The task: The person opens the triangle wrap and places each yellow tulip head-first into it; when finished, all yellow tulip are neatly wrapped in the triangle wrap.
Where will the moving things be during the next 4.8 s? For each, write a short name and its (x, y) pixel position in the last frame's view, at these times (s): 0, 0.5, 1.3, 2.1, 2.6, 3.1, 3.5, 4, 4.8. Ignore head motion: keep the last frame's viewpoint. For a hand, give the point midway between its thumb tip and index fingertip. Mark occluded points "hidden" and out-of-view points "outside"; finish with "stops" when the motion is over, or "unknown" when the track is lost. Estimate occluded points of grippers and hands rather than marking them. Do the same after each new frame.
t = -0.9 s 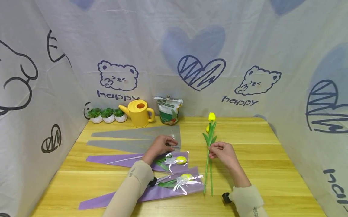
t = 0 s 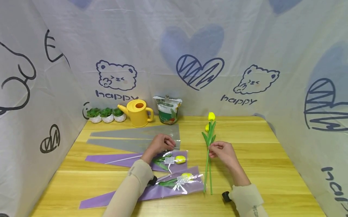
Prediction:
yellow tulip with green stem: (209, 145) (209, 145) (220, 140) (224, 135) (224, 135) (215, 136) (206, 137) (201, 138) (197, 138)
left hand: (173, 145) (173, 144) (171, 138) (172, 136) (172, 137) (172, 138) (173, 138) (173, 139) (176, 138)
right hand: (206, 145) (207, 146) (214, 140) (216, 136) (212, 136) (205, 136) (197, 137) (193, 138) (190, 138)

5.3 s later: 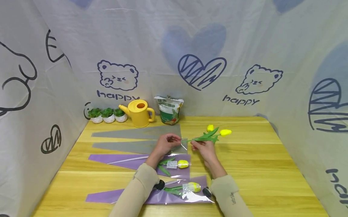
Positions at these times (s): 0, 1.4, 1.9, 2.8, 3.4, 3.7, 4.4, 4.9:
yellow tulip with green stem: (197, 139) (197, 146) (196, 146) (197, 147) (195, 145) (192, 144) (186, 143) (182, 145)
right hand: (190, 140) (216, 135) (212, 142) (213, 145) (211, 143) (207, 142) (198, 142) (192, 141)

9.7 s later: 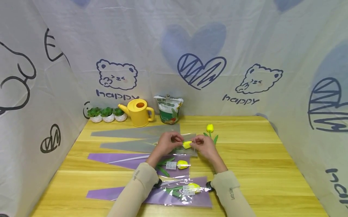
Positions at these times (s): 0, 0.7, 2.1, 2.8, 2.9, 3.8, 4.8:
right hand: (189, 141) (191, 137) (198, 138) (218, 146) (216, 149) (207, 154) (208, 155)

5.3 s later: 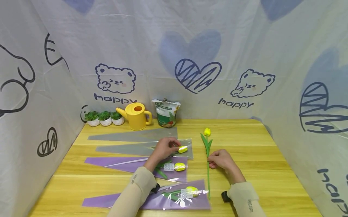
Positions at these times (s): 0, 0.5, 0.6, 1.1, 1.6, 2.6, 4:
yellow tulip with green stem: (172, 151) (172, 151) (172, 151) (172, 151) (172, 151) (169, 151) (163, 152)
yellow tulip with green stem: (208, 160) (208, 160) (208, 160) (210, 156) (214, 147) (223, 138) (224, 134)
gray triangle wrap: (150, 149) (150, 149) (150, 149) (150, 149) (150, 149) (145, 151) (142, 152)
left hand: (179, 145) (178, 146) (178, 146) (178, 146) (178, 146) (174, 146) (167, 135)
right hand: (205, 157) (205, 157) (205, 157) (207, 153) (211, 144) (217, 137) (216, 136)

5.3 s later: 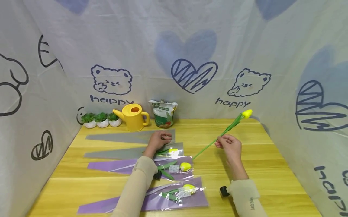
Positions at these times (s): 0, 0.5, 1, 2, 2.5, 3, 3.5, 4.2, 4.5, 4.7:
yellow tulip with green stem: (223, 134) (224, 134) (224, 134) (226, 127) (220, 127) (211, 129) (211, 130) (198, 133) (196, 133) (195, 133)
right hand: (214, 136) (215, 136) (215, 136) (218, 127) (210, 126) (202, 128) (203, 129) (190, 133) (188, 133) (187, 133)

